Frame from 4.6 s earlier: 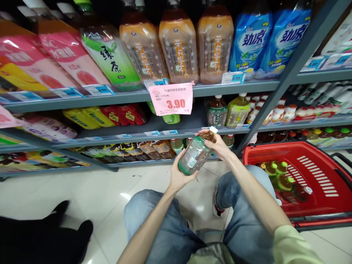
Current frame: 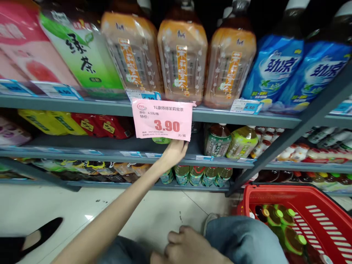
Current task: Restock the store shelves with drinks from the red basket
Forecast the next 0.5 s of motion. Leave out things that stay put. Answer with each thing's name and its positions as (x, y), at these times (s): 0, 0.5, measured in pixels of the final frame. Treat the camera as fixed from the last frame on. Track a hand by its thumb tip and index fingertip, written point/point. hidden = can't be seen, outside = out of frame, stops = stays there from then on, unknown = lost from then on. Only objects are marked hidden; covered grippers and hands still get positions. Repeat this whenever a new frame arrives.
left hand: (186, 152)/(192, 147) (152, 224)/(154, 218)

